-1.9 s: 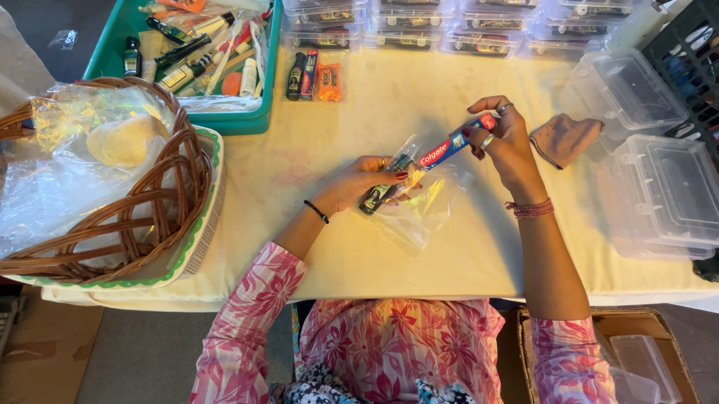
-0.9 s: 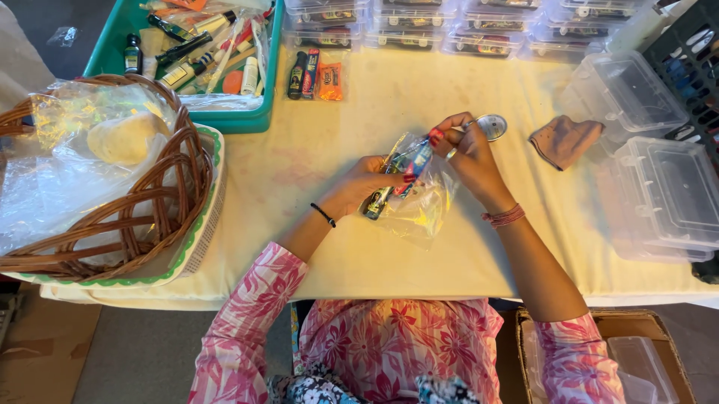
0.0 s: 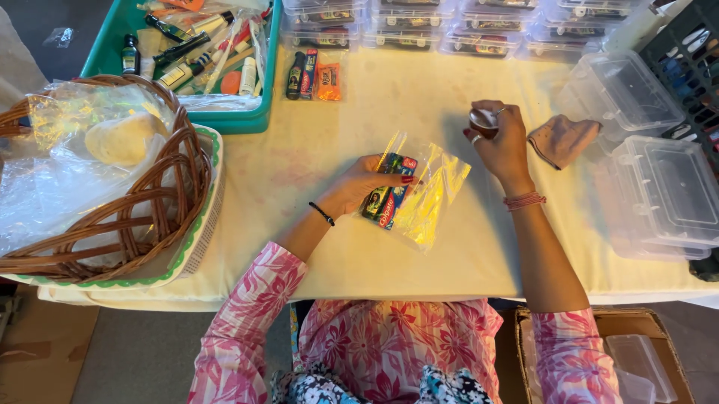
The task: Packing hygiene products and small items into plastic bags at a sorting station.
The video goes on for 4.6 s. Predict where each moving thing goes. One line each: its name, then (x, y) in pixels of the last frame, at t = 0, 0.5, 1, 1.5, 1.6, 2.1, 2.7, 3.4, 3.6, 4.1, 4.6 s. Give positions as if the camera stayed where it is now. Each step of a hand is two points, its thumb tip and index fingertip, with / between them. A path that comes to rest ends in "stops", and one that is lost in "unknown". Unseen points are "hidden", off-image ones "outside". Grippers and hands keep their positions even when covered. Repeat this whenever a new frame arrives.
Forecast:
clear plastic bag: (418, 193) (413, 199) (408, 201) (405, 191) (402, 188) (406, 154) (410, 151) (411, 152) (409, 153) (409, 155) (406, 173)
small dark hair oil bottle: (381, 186) (380, 189) (378, 186) (377, 181) (375, 181) (374, 158) (382, 160) (383, 163) (384, 162) (384, 160) (378, 175)
Colgate toothpaste box: (397, 193) (398, 195) (394, 191) (394, 189) (391, 188) (391, 156) (400, 157) (400, 160) (401, 159) (402, 156) (396, 172)
small round foil-lidded cup: (484, 121) (438, 143) (429, 174) (419, 196) (411, 204) (414, 170) (422, 174) (423, 179) (422, 178) (422, 174) (423, 193)
left hand: (408, 179)/(410, 171) (408, 184)/(415, 176) (402, 176)/(408, 167) (401, 169)/(408, 164) (399, 168)/(408, 161) (386, 147)/(395, 124) (377, 128)/(395, 120) (369, 130)/(364, 122) (372, 130)/(379, 118) (372, 130)/(380, 117) (366, 131)/(372, 123)
right hand: (469, 135)/(475, 107) (446, 147)/(446, 121) (440, 170)/(430, 151) (439, 170)/(428, 166) (437, 168)/(429, 167) (437, 149)/(440, 116) (454, 128)/(443, 132) (457, 132)/(442, 124) (443, 141)/(439, 116) (444, 137)/(439, 118) (446, 132)/(443, 149)

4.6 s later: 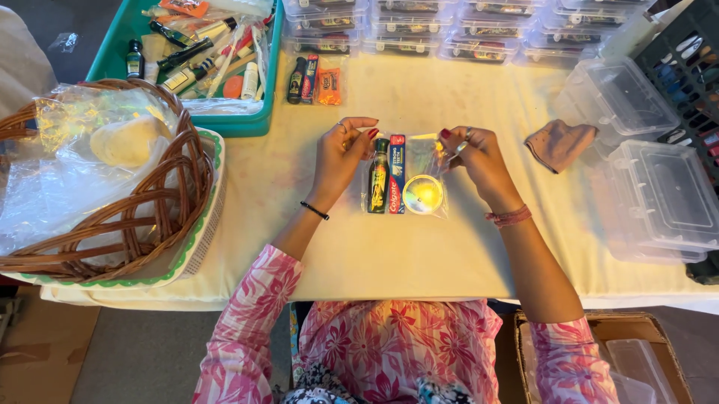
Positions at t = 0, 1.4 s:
clear plastic bag: (407, 175) (381, 90)
small dark hair oil bottle: (379, 177) (363, 87)
Colgate toothpaste box: (397, 174) (376, 83)
small round foil-lidded cup: (424, 194) (397, 96)
left hand: (367, 134)/(373, 126) (414, 130)/(407, 86)
right hand: (446, 135)/(444, 151) (472, 135)/(465, 131)

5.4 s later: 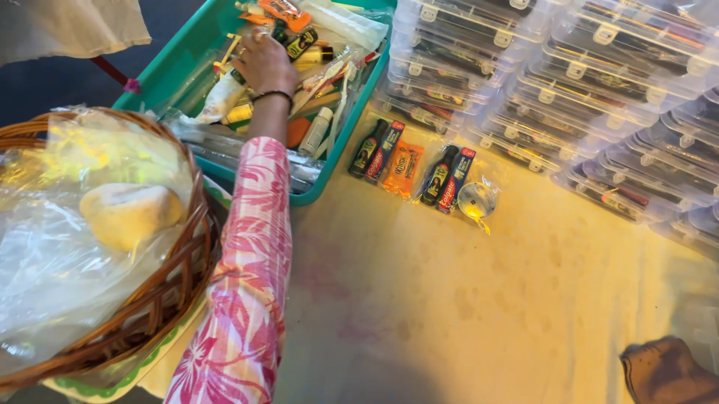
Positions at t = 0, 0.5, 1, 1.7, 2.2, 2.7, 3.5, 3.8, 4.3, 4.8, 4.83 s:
small dark hair oil bottle: (299, 44) (308, 56) (309, 98) (483, 392) (471, 391) (472, 391) (465, 392) (467, 393) outside (462, 395) (462, 395)
Colgate toothpaste box: hidden hidden hidden outside outside outside outside outside (509, 359) (482, 396) (482, 395)
orange sachet: hidden hidden hidden hidden hidden hidden hidden hidden (537, 346) (462, 359) (463, 357)
left hand: (275, 49)/(253, 24) (283, 66)/(267, 41) (307, 119)/(283, 99) (454, 394)/(475, 367) (449, 394)/(462, 366) (445, 391)/(463, 369) (441, 394)/(458, 369) (443, 396)/(461, 371) (448, 403)/(475, 347) (439, 389)/(483, 368) (440, 392)/(483, 373)

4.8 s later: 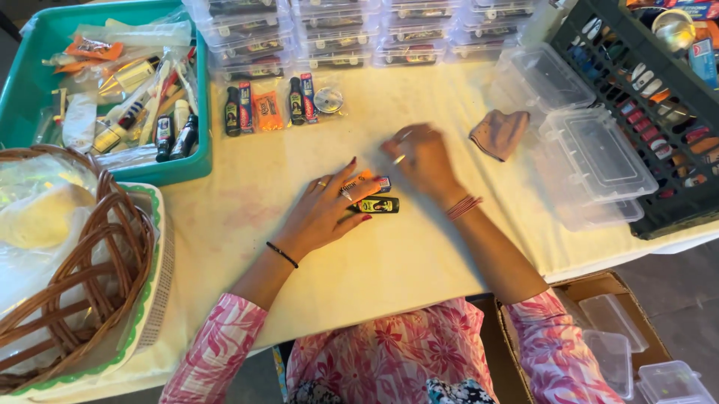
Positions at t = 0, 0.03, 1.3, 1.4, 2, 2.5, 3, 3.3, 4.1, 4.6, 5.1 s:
small dark hair oil bottle: (374, 205) (374, 205) (308, 168) stops
Colgate toothpaste box: (375, 185) (375, 184) (292, 161) stops
orange sachet: (359, 183) (359, 181) (348, 174) (348, 175) (360, 179) (351, 187) (364, 159) (359, 176) (356, 170) (361, 180) (363, 163)
brown cloth: (499, 134) (499, 134) (389, 150) (391, 148) (396, 141) (364, 169) (356, 178) (383, 153) (389, 155) (395, 152) (349, 183)
left hand: (362, 215)/(372, 176) (363, 216)/(375, 179) (346, 197)/(342, 165) (341, 196)/(339, 174) (357, 205)/(345, 159) (356, 202)/(337, 150) (355, 200)/(340, 153) (353, 201)/(348, 170) (358, 186)/(355, 178) (348, 176)/(356, 167) (337, 180)/(334, 163)
right hand: (392, 150)/(392, 147) (405, 143)/(408, 138) (394, 160)/(396, 149) (385, 168)/(387, 155) (403, 155)/(396, 142) (380, 188)/(365, 172) (377, 186)/(364, 178) (404, 147)/(393, 147) (407, 145)/(401, 138) (412, 144)/(406, 136) (366, 202)/(351, 187)

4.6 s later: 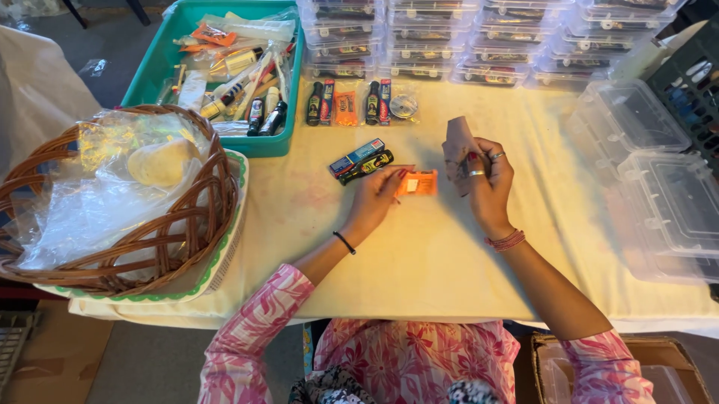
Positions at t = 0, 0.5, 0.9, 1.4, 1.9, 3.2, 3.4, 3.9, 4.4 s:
orange sachet: (417, 183) (419, 169) (414, 179) (409, 191) (408, 194) (402, 192) (411, 188) (396, 183) (390, 189)
brown cloth: (460, 155) (411, 176) (413, 180) (415, 169) (412, 170) (405, 169) (423, 183) (412, 176) (402, 173)
left hand: (405, 178)/(413, 171) (391, 182)/(391, 165) (400, 193)/(397, 166) (396, 198)/(395, 164) (394, 195)/(389, 158) (390, 186)/(380, 158) (403, 188)/(404, 166) (400, 192)/(400, 182) (388, 185)/(396, 176)
right hand: (473, 156)/(467, 147) (418, 204)/(407, 187) (419, 199)/(412, 179) (433, 191)/(418, 170) (431, 195)/(418, 172) (417, 203)/(410, 172) (422, 198)/(420, 183) (419, 190)/(414, 168) (417, 197)/(404, 163)

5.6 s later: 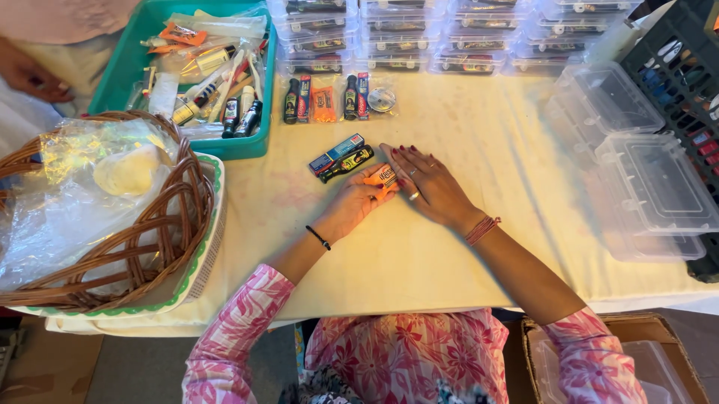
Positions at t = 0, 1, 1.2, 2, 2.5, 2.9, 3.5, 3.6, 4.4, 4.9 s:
orange sachet: (382, 181) (388, 178) (399, 190) (370, 167) (392, 175) (389, 168) (372, 174) (369, 175) (405, 193) (382, 171)
brown cloth: (394, 164) (415, 167) (417, 173) (400, 177) (415, 161) (440, 143) (385, 160) (390, 156) (423, 172) (407, 167)
left hand: (380, 188)/(388, 167) (387, 195)/(393, 168) (396, 193)/(398, 176) (372, 171)/(364, 159) (391, 183)/(392, 164) (387, 179)/(387, 165) (379, 186)/(383, 162) (381, 189)/(385, 166) (398, 196)/(399, 177) (383, 179)/(379, 162)
right hand: (400, 186)/(392, 155) (412, 168)/(406, 163) (413, 163)/(408, 173) (406, 183)/(396, 168) (424, 169)/(414, 163) (444, 143)/(438, 146) (388, 192)/(373, 167) (391, 191)/(374, 161) (425, 153)/(414, 167) (411, 179)/(405, 168)

